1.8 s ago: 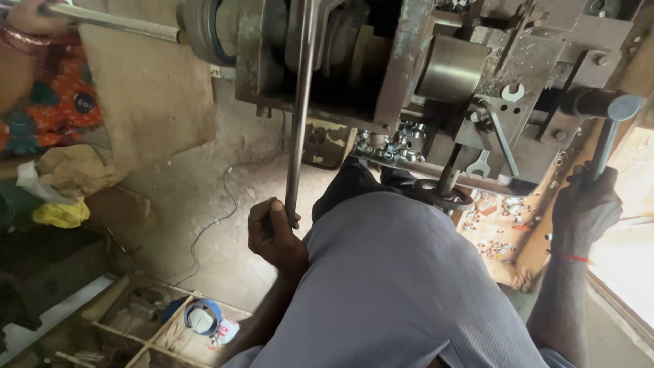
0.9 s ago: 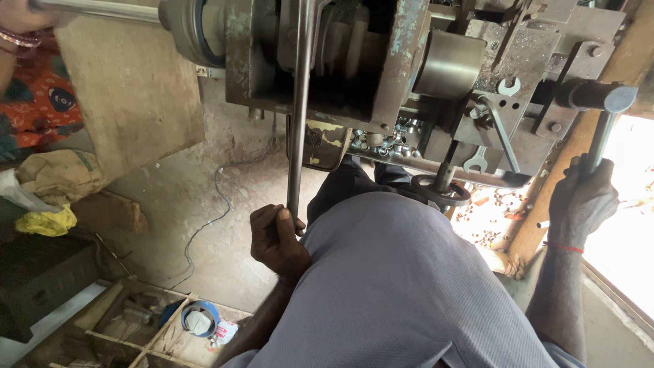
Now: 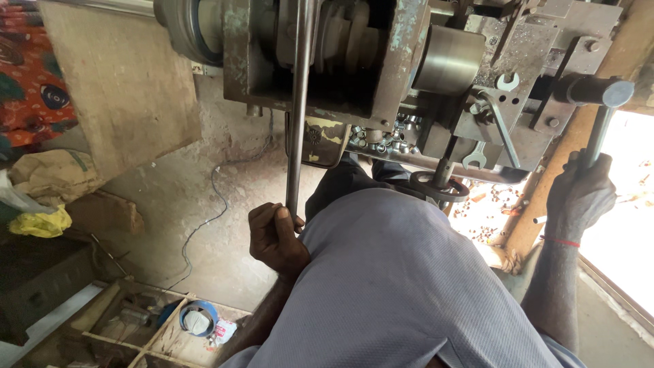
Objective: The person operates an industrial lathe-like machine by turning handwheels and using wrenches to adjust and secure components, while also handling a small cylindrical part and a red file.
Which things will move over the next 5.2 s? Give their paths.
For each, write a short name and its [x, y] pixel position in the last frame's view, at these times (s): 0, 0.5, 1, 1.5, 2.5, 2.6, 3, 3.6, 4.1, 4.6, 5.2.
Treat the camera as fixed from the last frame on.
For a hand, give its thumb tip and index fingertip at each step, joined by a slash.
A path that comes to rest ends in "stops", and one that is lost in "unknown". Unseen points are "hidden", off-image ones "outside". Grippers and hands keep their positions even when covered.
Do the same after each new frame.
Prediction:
long chrome lever with knob end: [299, 102] [298, 99] [292, 96] [241, 82] [202, 58] [199, 55] [192, 58] [186, 67] [193, 72] [188, 80] [187, 80]
grey feed lever with round hub: [595, 148] [602, 147] [610, 155] [608, 156] [606, 199] stops
left hand: [281, 210]/[280, 206] [284, 215]/[283, 212] [282, 215]/[283, 214] [190, 192]/[190, 188] [100, 189]/[113, 170] [95, 187]/[112, 172] [82, 180]/[95, 169] [84, 185]/[96, 177] [108, 190]/[96, 184] [118, 187]/[91, 186] [92, 199]/[95, 186]
right hand: [579, 160]/[580, 162] [585, 159]/[587, 164] [589, 158]/[595, 167] [586, 153]/[594, 165] [535, 209]/[526, 206] [508, 221]/[505, 206] [442, 194]/[445, 188] [447, 213]/[437, 211] [419, 207]/[410, 219] [462, 209]/[455, 211] [417, 204]/[410, 208]

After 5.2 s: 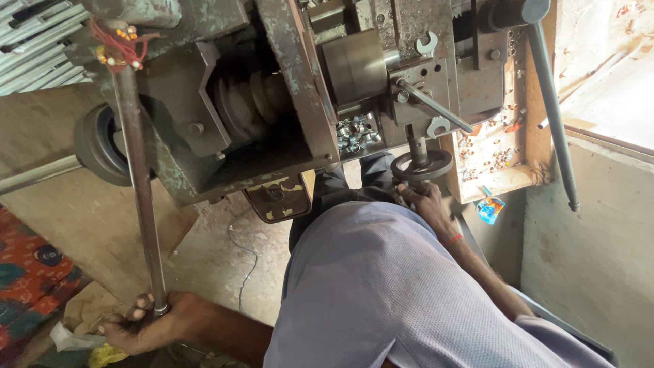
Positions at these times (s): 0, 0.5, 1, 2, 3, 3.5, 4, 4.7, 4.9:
long chrome lever with knob end: [142, 187] [138, 185] [128, 187] [129, 189] [130, 184] [149, 185] [134, 186] stops
left hand: [114, 335]/[112, 321] [135, 304]/[108, 320] [119, 319]/[111, 326] [103, 332]/[127, 328] [101, 329]/[117, 324] [150, 329]/[149, 318] [105, 332]/[118, 326] [107, 332]/[120, 324] [111, 328]/[117, 326]
right hand: [400, 186]/[397, 191] [442, 172]/[411, 183] [447, 170]/[419, 181] [456, 163]/[435, 165] [394, 187]/[392, 181] [407, 167]/[410, 159] [437, 180]/[429, 175] [446, 169]/[419, 174] [451, 168]/[423, 174]

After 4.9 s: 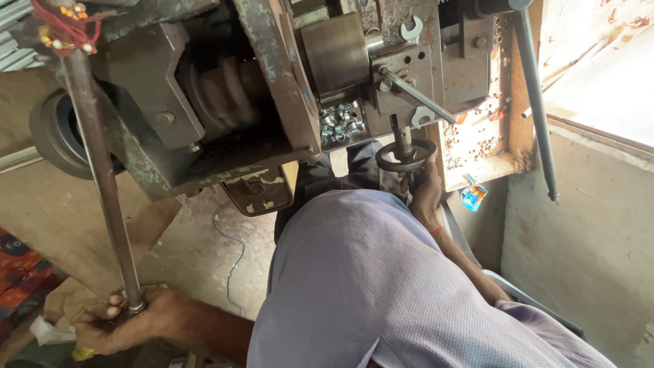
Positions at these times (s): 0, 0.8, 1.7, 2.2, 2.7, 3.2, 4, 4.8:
left hand: [85, 324]/[91, 322] [74, 334]/[101, 324] [75, 330]/[100, 324] [109, 324]/[97, 322] [77, 330]/[100, 323] [77, 327]/[100, 322] [73, 333]/[103, 323] [75, 327]/[98, 320]
right hand: [435, 156]/[408, 162] [443, 150]/[418, 155] [381, 178]/[383, 175] [371, 161]/[374, 159] [402, 156]/[399, 151] [433, 159]/[405, 163] [438, 152]/[418, 154] [408, 178]/[397, 178]

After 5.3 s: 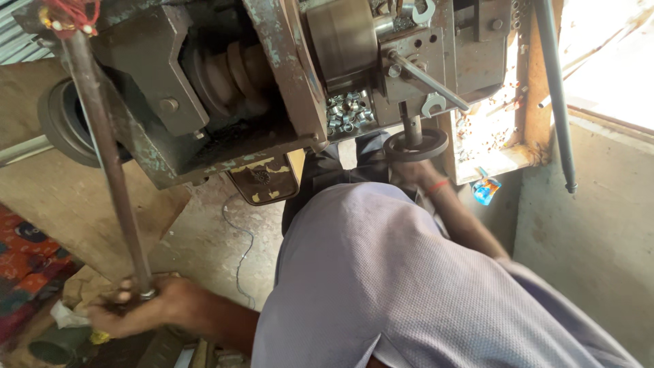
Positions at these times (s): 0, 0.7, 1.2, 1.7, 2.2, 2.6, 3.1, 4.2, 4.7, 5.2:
long chrome lever with knob end: [108, 164] [111, 165] [104, 166] [102, 166] [100, 165] [106, 163] [127, 161] [155, 160] [167, 158] [167, 147]
grey feed lever with round hub: [556, 92] [556, 92] [556, 92] [556, 92] [556, 92] [556, 92] [556, 92] hidden hidden outside
black handwheel with crank handle: [416, 145] [416, 144] [416, 145] [415, 146] [415, 147] [415, 145] [415, 141] [430, 135] stops
left hand: [109, 305]/[103, 303] [88, 312]/[110, 306] [89, 319]/[111, 307] [86, 318]/[112, 308] [85, 317]/[108, 309] [88, 313]/[107, 306] [127, 308]/[140, 294] [209, 258]/[196, 252] [221, 250]/[207, 245] [219, 244]/[199, 235]
right hand: [386, 158]/[387, 149] [433, 154]/[409, 163] [447, 145]/[423, 145] [450, 141]/[430, 144] [397, 146]/[395, 144] [398, 158]/[395, 151] [402, 143]/[396, 134] unknown

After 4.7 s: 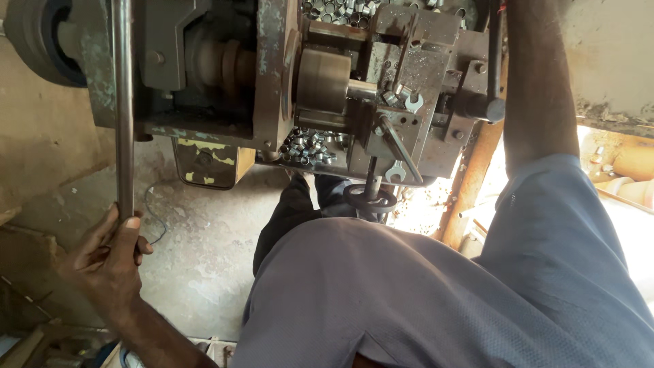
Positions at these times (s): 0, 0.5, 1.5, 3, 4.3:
long chrome lever with knob end: [124, 112] [130, 105] [141, 134] [130, 132] [130, 132]
grey feed lever with round hub: hidden [509, 61] hidden [530, 163] [530, 163]
black handwheel with crank handle: [370, 197] [370, 197] [371, 206] [379, 209] [379, 209]
left hand: [131, 222]/[119, 211] [133, 214]/[117, 196] [139, 203]/[122, 188] [374, 173]/[360, 133] [394, 148]/[388, 113]

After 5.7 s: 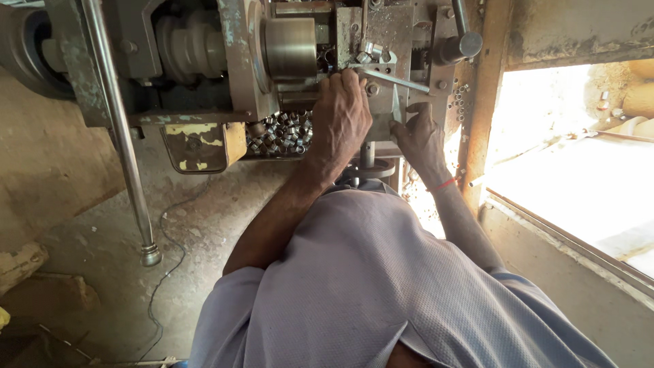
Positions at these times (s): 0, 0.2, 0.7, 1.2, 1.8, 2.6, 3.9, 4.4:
double open-ended steel wrench: [396, 102] [408, 104] [376, 129] [335, 118] [332, 113] [365, 127] [405, 116] [387, 115]
left hand: [363, 82]/[353, 86] [357, 87]/[353, 82] [335, 99]/[347, 80] [345, 87]/[351, 77] [351, 79]/[349, 80] [347, 88]/[347, 93] [344, 134]/[335, 105] [361, 115]/[343, 66]
right hand: [394, 123]/[412, 112] [409, 131]/[413, 117] [391, 146]/[377, 152] [317, 142]/[311, 131] [301, 122]/[293, 121] [360, 149]/[355, 136] [408, 129]/[401, 135] [441, 103]/[440, 94]

